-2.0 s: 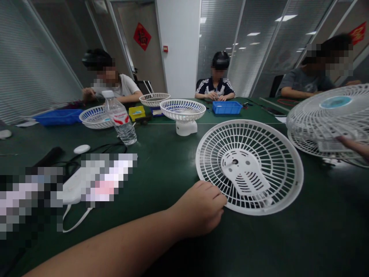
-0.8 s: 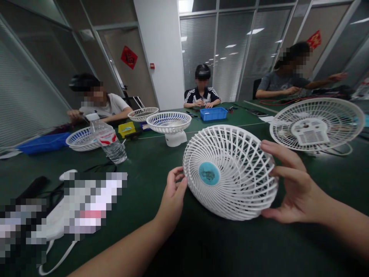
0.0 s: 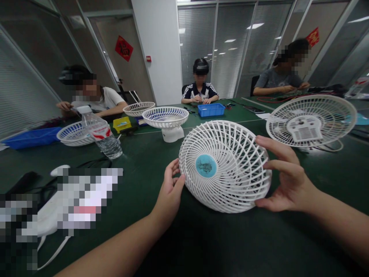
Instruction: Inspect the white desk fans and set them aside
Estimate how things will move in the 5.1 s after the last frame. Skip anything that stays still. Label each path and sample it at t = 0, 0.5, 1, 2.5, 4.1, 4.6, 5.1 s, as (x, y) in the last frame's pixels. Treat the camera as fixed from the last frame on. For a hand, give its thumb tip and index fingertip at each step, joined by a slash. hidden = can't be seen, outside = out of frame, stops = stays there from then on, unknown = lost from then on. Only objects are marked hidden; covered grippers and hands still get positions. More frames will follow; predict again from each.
right hand: (252, 200)/(263, 168) (251, 200)/(264, 166) (250, 201)/(266, 159) (253, 202)/(259, 154) (313, 134)/(315, 135) unknown

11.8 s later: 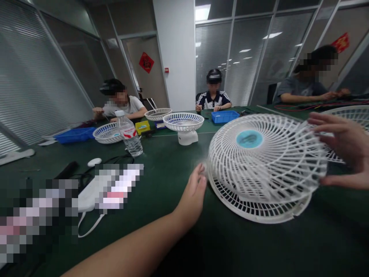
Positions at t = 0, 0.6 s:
white desk fan body with rear guard: (258, 189) (258, 178)

